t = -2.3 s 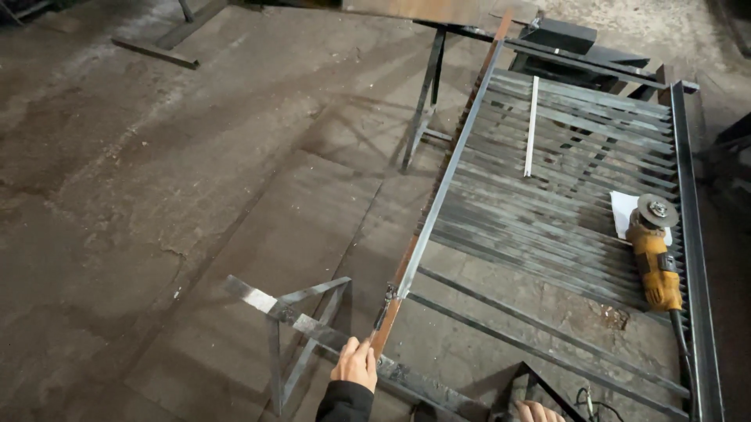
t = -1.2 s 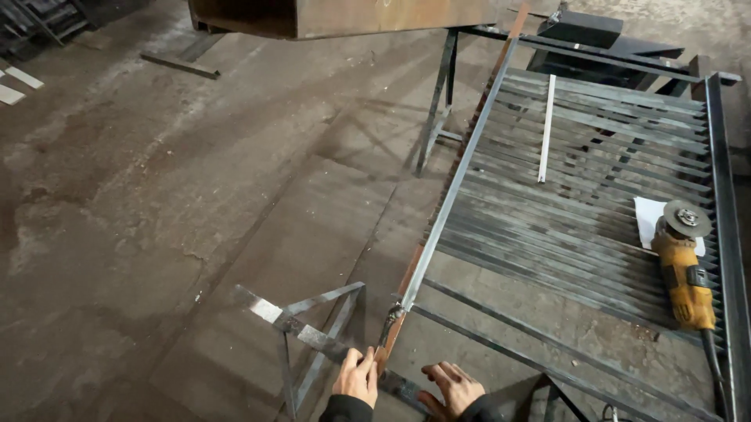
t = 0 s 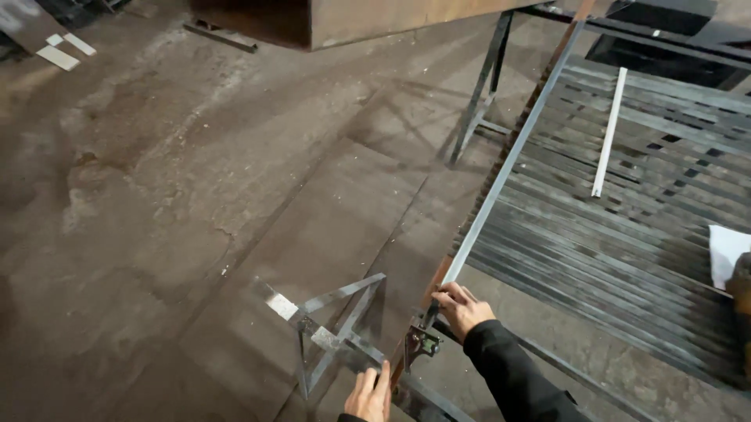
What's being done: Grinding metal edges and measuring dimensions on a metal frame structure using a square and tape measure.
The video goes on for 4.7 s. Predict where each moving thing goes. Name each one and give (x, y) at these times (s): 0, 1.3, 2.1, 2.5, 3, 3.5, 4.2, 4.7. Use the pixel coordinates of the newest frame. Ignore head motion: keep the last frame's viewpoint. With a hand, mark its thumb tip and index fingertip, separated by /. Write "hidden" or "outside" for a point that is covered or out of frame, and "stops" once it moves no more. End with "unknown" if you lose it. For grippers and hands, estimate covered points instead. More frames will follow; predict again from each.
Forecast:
right hand: (444, 309)/(436, 296) (439, 301)/(436, 296) (438, 305)/(432, 300) (453, 303)/(450, 292) (441, 308)/(445, 310) (439, 308)/(442, 315) stops

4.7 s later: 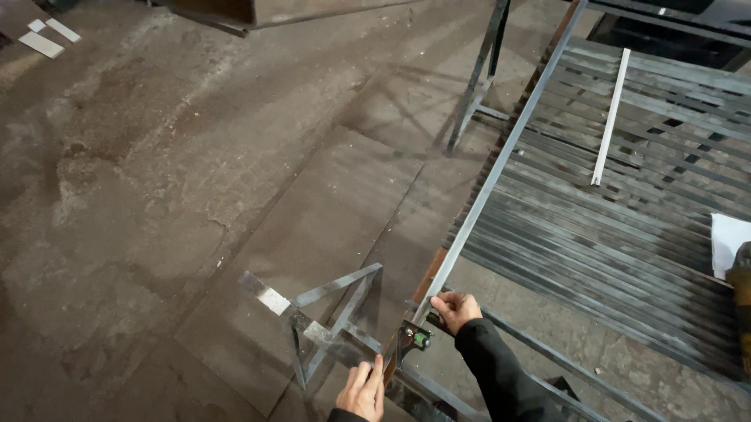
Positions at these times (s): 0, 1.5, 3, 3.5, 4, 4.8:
combination square with black head and steel rule: (411, 339) (412, 334) (413, 334) (383, 336) (384, 364) outside
left hand: (381, 381)/(378, 356) (384, 378)/(381, 352) (385, 378)/(382, 352) (370, 372)/(366, 354) (361, 415)/(349, 421) outside
right hand: (432, 300)/(436, 307) (433, 297)/(437, 306) (475, 350)/(471, 354) unknown

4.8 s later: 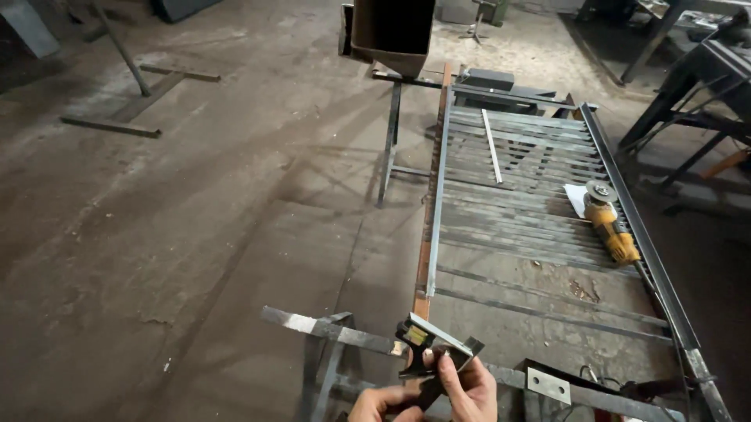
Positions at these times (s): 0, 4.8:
combination square with black head and steel rule: (432, 355) (543, 226)
left hand: (420, 413)/(430, 400) (468, 380)/(466, 383)
right hand: (445, 361)/(438, 350) (549, 363)/(552, 356)

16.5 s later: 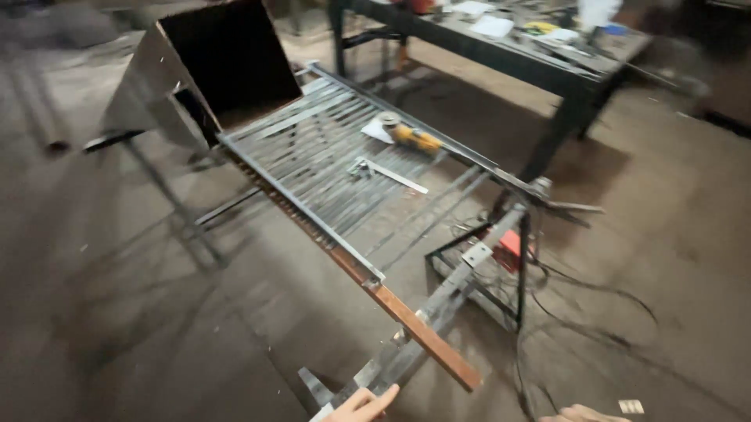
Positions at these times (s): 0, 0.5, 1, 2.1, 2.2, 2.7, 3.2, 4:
tape measure with white blade: hidden (442, 392) (442, 320) (399, 275) (400, 276) (399, 276) (397, 270) (398, 265)
left hand: (371, 416)/(391, 394) (411, 415)/(413, 373) (403, 350)/(401, 314) (361, 304)/(358, 306) (362, 306)/(359, 309) (359, 307)/(356, 311) (359, 301)/(355, 305) (360, 293)/(358, 297)

